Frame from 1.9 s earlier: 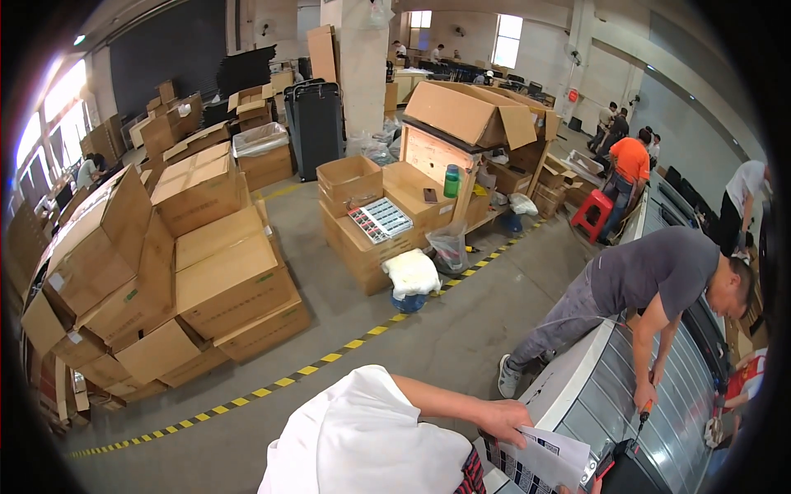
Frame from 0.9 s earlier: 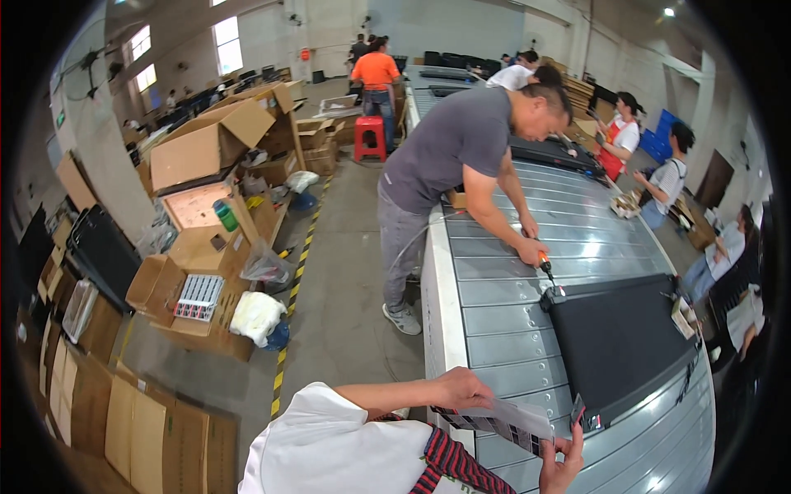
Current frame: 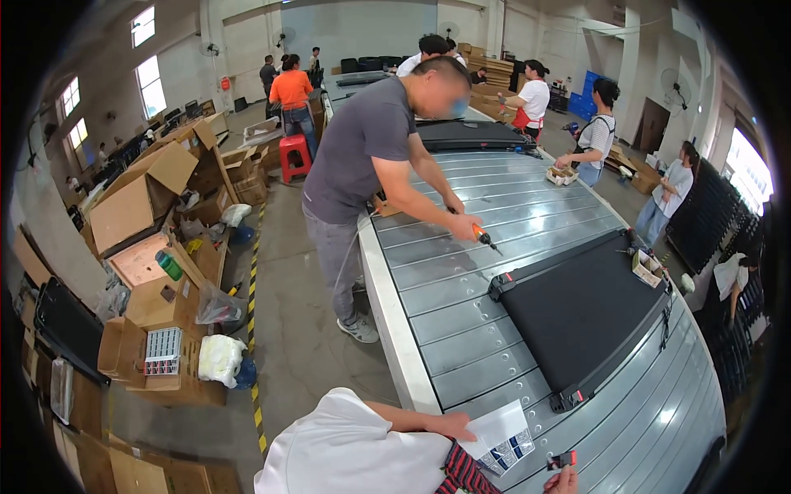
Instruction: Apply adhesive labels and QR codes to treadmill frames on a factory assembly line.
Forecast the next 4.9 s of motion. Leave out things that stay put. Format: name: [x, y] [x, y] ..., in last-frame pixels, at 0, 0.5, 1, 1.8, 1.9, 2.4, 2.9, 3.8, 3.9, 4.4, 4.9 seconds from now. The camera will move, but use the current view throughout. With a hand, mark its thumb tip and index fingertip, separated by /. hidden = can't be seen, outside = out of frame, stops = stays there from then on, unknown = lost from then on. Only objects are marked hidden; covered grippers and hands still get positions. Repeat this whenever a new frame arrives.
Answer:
white label sheets (QR sheet and backing strip): [497, 438] [470, 389] [473, 389] [475, 394] [476, 394] [476, 397] [477, 398] [457, 394] [462, 396] [498, 391] [497, 413]
red and black warning label: [562, 461] [507, 474] [508, 476] [509, 480] [509, 481] [510, 480] [509, 484] [505, 471] [506, 476] [506, 471] outside
left hand: [474, 441]/[468, 436] [462, 385]/[455, 383] [462, 384]/[457, 381] [461, 391]/[455, 388] [462, 391]/[456, 389] [461, 393]/[453, 391] [462, 394]/[457, 392] [449, 385]/[445, 381] [451, 384]/[449, 381] [478, 375]/[483, 371] [498, 396]/[501, 395]
right hand: [568, 469]/[561, 477] [523, 476]/[512, 478] [526, 477]/[515, 484] [529, 479]/[517, 488] [529, 480]/[517, 489] [531, 478]/[520, 489] [531, 483]/[518, 491] [525, 473]/[510, 481] [525, 475]/[510, 482] [525, 472]/[511, 479] outside

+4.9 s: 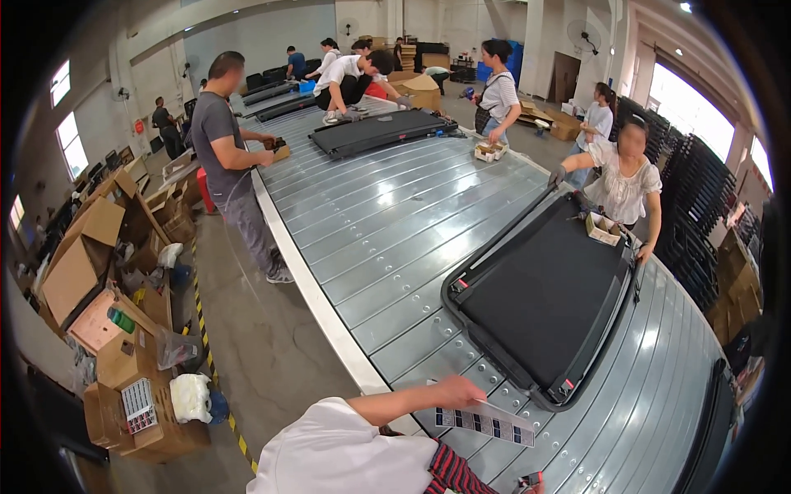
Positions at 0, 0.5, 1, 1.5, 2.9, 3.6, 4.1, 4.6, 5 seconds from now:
white label sheets (QR sheet and backing strip): [482, 420] [483, 428] [510, 419] [536, 398] stops
red and black warning label: [529, 482] [548, 484] [587, 412] [583, 371] stops
left hand: [478, 404]/[480, 402] [479, 415]/[484, 413] [512, 407]/[512, 407] [546, 382]/[547, 381] stops
right hand: [540, 484]/[534, 481] [553, 486]/[551, 488] [589, 417]/[586, 421] [583, 375]/[582, 381] stops

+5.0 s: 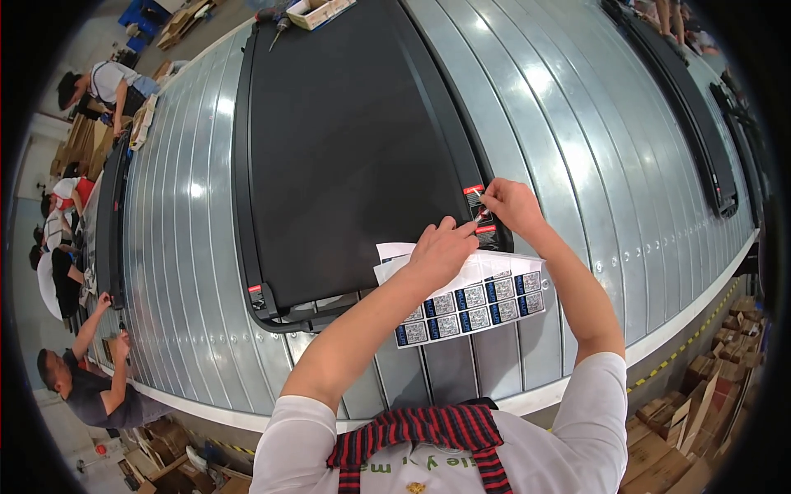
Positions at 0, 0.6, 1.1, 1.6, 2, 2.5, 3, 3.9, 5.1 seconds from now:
white label sheets (QR sheet and backing strip): [465, 294] [450, 302] [414, 421] [380, 430] [407, 449] [479, 417] [492, 372] [479, 368] [461, 381]
left hand: [460, 253]/[463, 253] [444, 264]/[448, 262] [374, 429]/[376, 422] [338, 442]/[341, 438] [361, 450]/[365, 447] [439, 418]/[444, 413] [459, 383]/[462, 376] [457, 371]/[464, 365] [440, 381]/[440, 379]
right hand: [481, 199]/[491, 198] [483, 168]/[507, 159] [530, 312]/[530, 308] [477, 228]/[476, 215] [504, 281]/[510, 265] [527, 270]/[527, 253] [481, 200]/[471, 180] [481, 199]/[467, 177] [481, 201]/[481, 173]

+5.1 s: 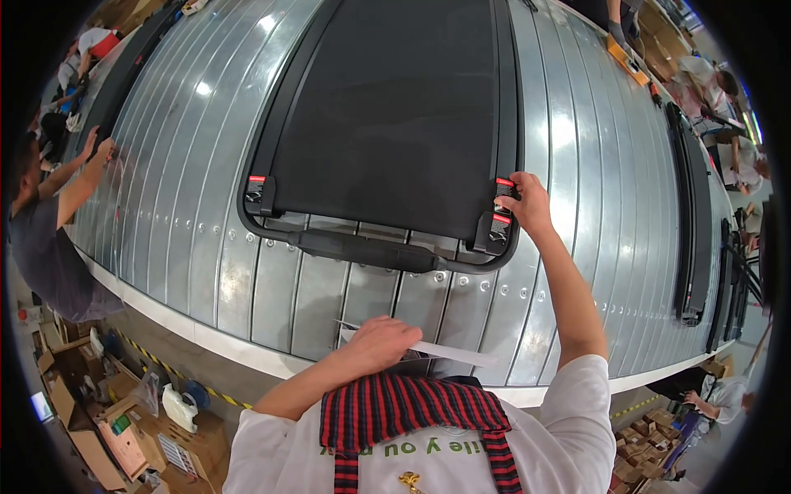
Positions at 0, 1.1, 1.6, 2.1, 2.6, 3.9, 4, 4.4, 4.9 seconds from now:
white label sheets (QR sheet and backing strip): [426, 350] [404, 360] [387, 379] [383, 367] [469, 280] [473, 268] stops
left hand: [406, 343]/[408, 341] [384, 355]/[387, 354] [369, 378]/[376, 374] [361, 362]/[365, 361] [471, 274]/[476, 269] [486, 236]/[487, 235] stops
right hand: [502, 201]/[513, 179] [497, 194]/[518, 171] [500, 192]/[518, 172] [518, 181]/[518, 165] [510, 181]/[508, 168] [509, 180]/[509, 180] [509, 180]/[509, 181] [511, 192]/[514, 189] [513, 180]/[513, 178]

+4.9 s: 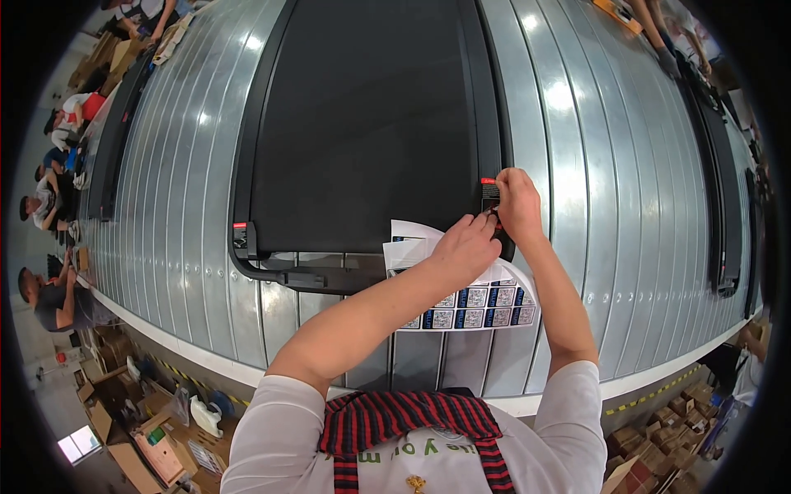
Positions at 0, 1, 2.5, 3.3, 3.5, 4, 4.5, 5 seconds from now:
white label sheets (QR sheet and backing strip): [460, 288] [403, 376] [172, 347] [168, 343] [173, 351] [154, 370] [176, 366] [223, 302]
red and black warning label: [489, 195] [504, 188] stops
QR code sticker: hidden hidden hidden hidden hidden [163, 378] [193, 375] [187, 346]
left hand: [483, 252]/[482, 248] [387, 377]/[389, 372] [158, 346]/[173, 324] [165, 350]/[177, 340] [168, 358]/[180, 343] [150, 380]/[159, 352] [165, 376]/[181, 348] [211, 300]/[221, 288]
right hand: [504, 183]/[504, 181] [486, 220]/[491, 199] [190, 354]/[178, 353] [172, 352]/[171, 340] [181, 362]/[179, 349] [170, 386]/[162, 378] [199, 385]/[196, 375] [196, 334]/[186, 331]

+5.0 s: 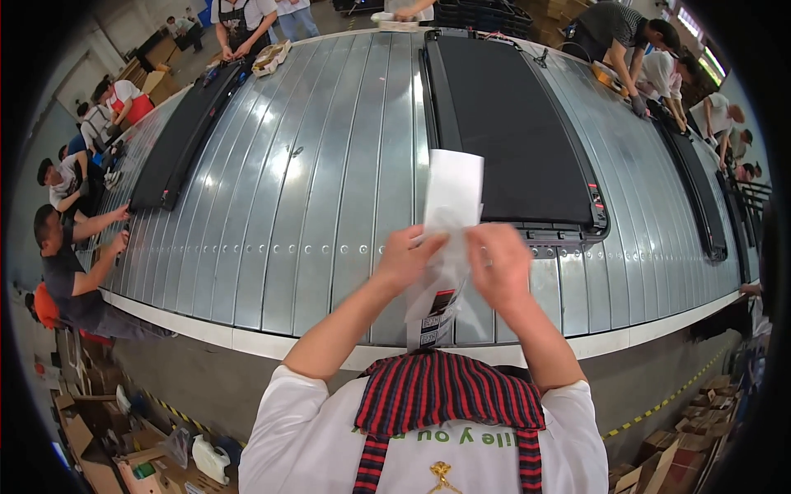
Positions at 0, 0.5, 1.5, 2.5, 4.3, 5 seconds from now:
white label sheets (QR sheet and backing strip): [445, 247] [457, 244] [391, 248] [392, 233] [401, 218] [398, 218]
QR code sticker: [443, 264] [425, 245] [465, 188] [458, 190] stops
left hand: [438, 241]/[437, 237] [442, 251]/[441, 239] [430, 249]/[429, 250] [430, 230]/[430, 231] [440, 217]/[440, 218] [435, 217]/[436, 218]
right hand: [471, 242]/[473, 232] [440, 241]/[438, 230] [473, 186]/[475, 189] [464, 187]/[466, 191] stops

